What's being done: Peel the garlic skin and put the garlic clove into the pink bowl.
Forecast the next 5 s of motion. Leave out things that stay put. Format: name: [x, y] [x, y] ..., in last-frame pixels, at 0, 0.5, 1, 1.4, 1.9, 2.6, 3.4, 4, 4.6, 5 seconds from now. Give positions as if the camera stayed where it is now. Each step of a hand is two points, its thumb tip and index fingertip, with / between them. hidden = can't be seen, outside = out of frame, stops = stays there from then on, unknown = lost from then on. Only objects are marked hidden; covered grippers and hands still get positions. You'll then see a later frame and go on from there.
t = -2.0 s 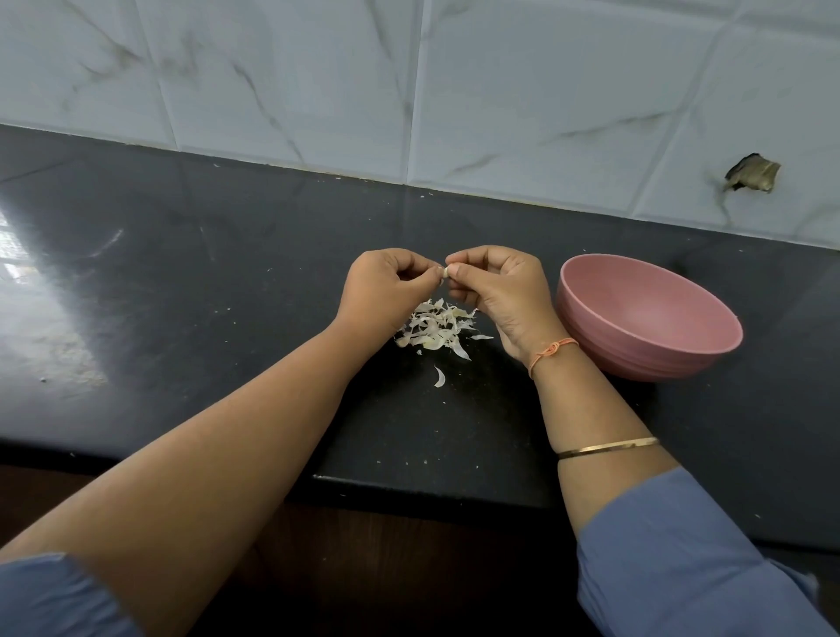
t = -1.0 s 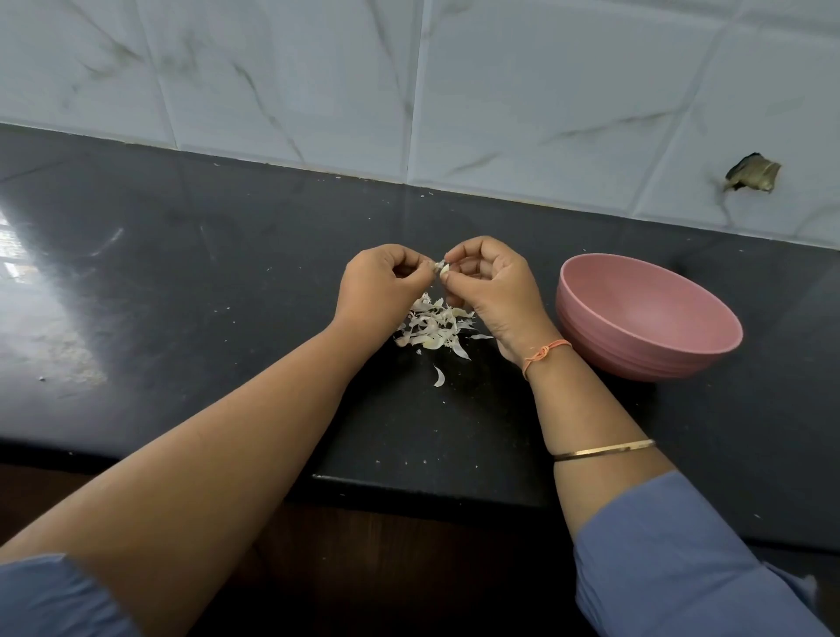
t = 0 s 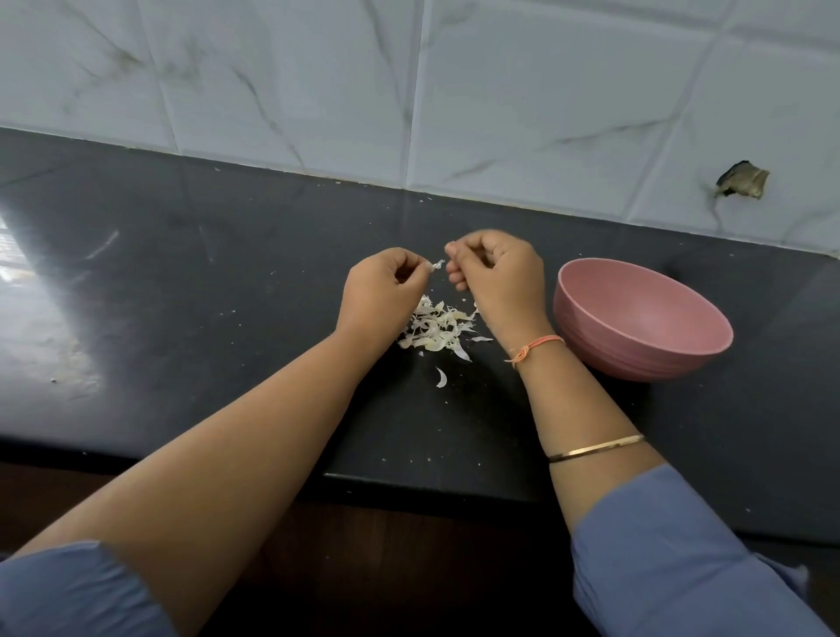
pile of garlic skins: [438, 327] [438, 327] [438, 327] [422, 313] [443, 303] [434, 312] [447, 307] [446, 314] stops
left hand: [426, 258]/[429, 273] [436, 268]/[438, 271] [449, 272]/[436, 280] [433, 256]/[421, 270] [422, 255]/[423, 265] [425, 264]/[428, 268] [426, 260]/[430, 262] [443, 272]/[448, 264] [434, 262]/[435, 266] [429, 267]/[437, 277]
right hand: [453, 245]/[448, 255] [581, 255]/[577, 265] [545, 244]/[532, 239] [402, 335]/[437, 309] [477, 277]/[459, 268] [454, 300]/[445, 300] [466, 284]/[443, 268] [455, 273]/[453, 270] [462, 272]/[445, 257] [446, 276]/[445, 273]

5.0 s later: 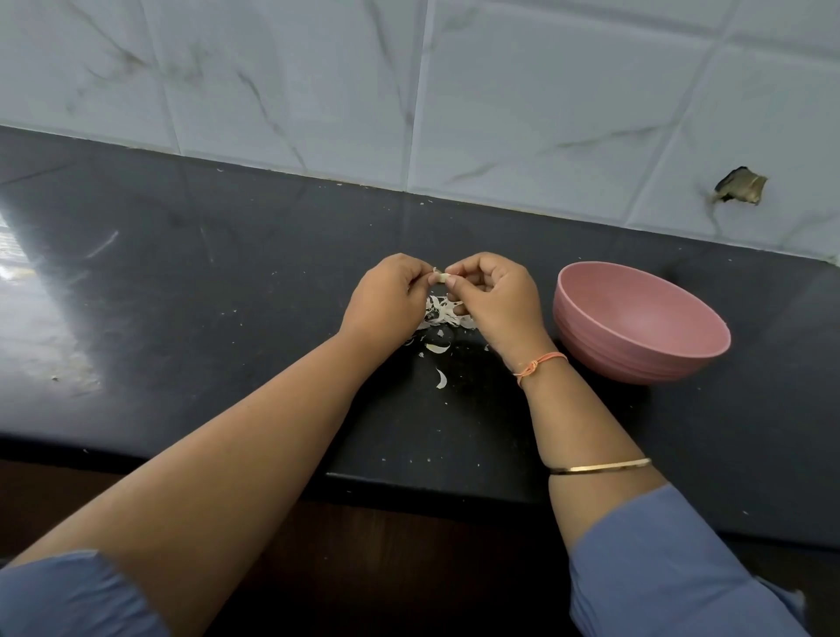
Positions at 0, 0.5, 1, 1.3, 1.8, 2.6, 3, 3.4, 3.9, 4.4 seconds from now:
small garlic clove: [442, 277] [449, 274] [456, 270] [453, 269] [454, 276] [453, 270] [459, 274] [458, 283] stops
left hand: [430, 269]/[438, 279] [401, 242]/[407, 248] [421, 274]/[443, 268] [440, 270]/[446, 269] [442, 273]/[450, 275] [442, 268]/[451, 266] [447, 272]/[459, 273] [450, 277]/[459, 284] [445, 276]/[450, 286] [444, 280]/[450, 289]
right hand: [447, 278]/[446, 275] [455, 300]/[440, 301] [460, 273]/[454, 269] [457, 271]/[452, 267] [457, 271]/[454, 271] [457, 264]/[450, 271] [460, 265]/[453, 269] [457, 272]/[450, 275] [453, 269]/[443, 267] [452, 276]/[444, 276]

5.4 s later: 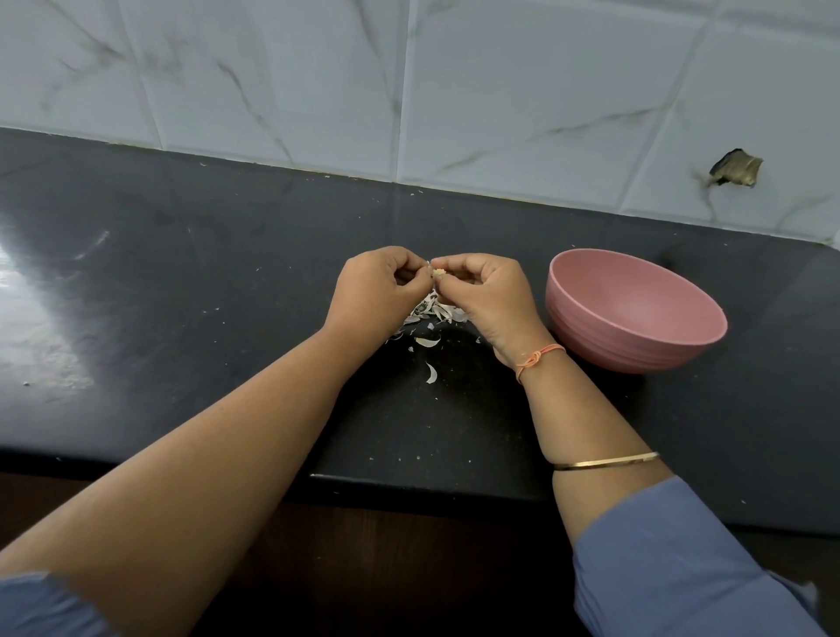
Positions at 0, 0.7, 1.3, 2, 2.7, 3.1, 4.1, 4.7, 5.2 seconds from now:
left hand: [427, 266]/[432, 275] [407, 252]/[415, 269] [430, 267]/[433, 274] [427, 266]/[437, 276] [439, 283]/[440, 292] [434, 274]/[437, 285] [421, 257]/[429, 262] [432, 263]/[431, 269] [433, 265]/[433, 270]

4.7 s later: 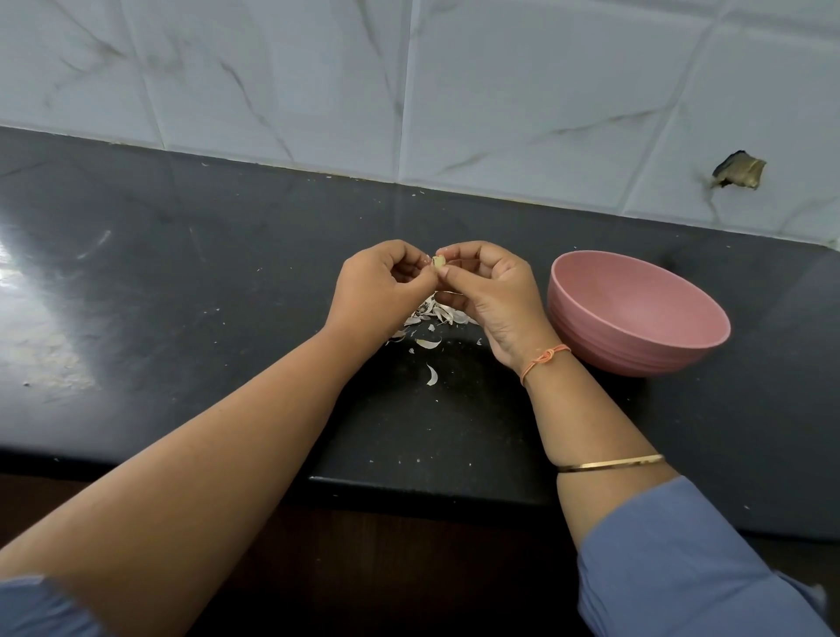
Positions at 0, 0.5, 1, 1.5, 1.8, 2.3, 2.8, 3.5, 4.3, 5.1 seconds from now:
left hand: [433, 265]/[432, 270] [434, 266]/[434, 271] [434, 270]/[433, 274] [411, 260]/[413, 265] [416, 253]/[412, 283] [422, 265]/[440, 261] [438, 272]/[439, 278] [434, 271]/[433, 282] [434, 267]/[425, 272] [436, 262]/[441, 265]

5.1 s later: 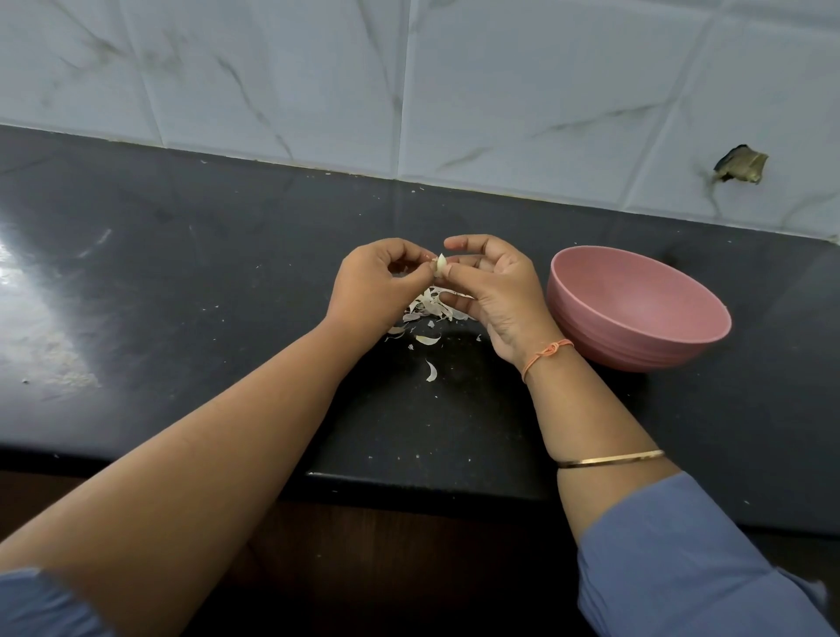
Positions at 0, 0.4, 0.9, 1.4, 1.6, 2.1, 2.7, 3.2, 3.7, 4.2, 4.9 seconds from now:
pile of garlic skins: [433, 306] [433, 306] [433, 306] [433, 306] [433, 306] [433, 306] [433, 306] [433, 306] [433, 306] [401, 307] [428, 312]
left hand: [436, 258]/[440, 261] [428, 258]/[434, 261] [441, 265]/[441, 270] [434, 264]/[437, 270] [430, 263]/[434, 271] [427, 262]/[427, 263] [422, 261]/[424, 261] [402, 255]/[411, 241] [396, 259]/[392, 245] [385, 267]/[407, 260] [387, 265]/[412, 260]
right hand: [437, 263]/[444, 245] [444, 266]/[445, 251] [443, 265]/[444, 251] [436, 264]/[437, 257] [451, 258]/[453, 250] [448, 259]/[460, 272] [517, 170]/[525, 172] [584, 266]/[583, 268] [392, 319]/[391, 318] [406, 301]/[411, 298] [440, 316]/[444, 321]

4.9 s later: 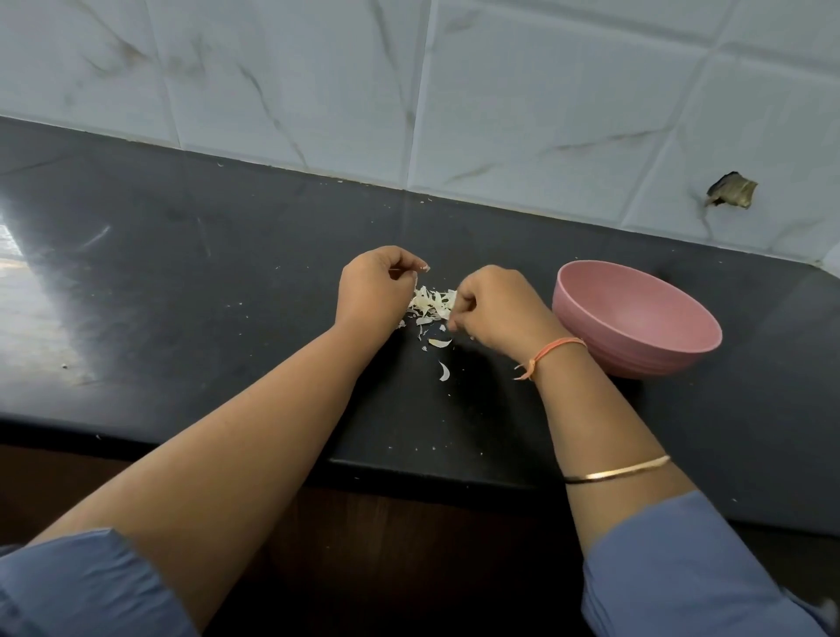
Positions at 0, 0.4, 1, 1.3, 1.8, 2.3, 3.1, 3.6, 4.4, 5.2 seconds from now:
left hand: [403, 271]/[427, 267] [443, 281]/[454, 278] [444, 282]/[450, 291] [439, 286]/[447, 295] [442, 284]/[447, 291] [441, 283]/[453, 287] [446, 279]/[453, 278] [446, 278]/[451, 283] [435, 271]/[441, 275] [445, 265]/[454, 267]
right hand: [451, 321]/[455, 325] [462, 282]/[457, 279] [454, 287]/[451, 287] [451, 291]/[447, 289] [449, 288]/[449, 286] [454, 284]/[452, 279] [455, 281]/[455, 285] [462, 282]/[461, 275] [445, 284]/[442, 276] [450, 276]/[457, 268]

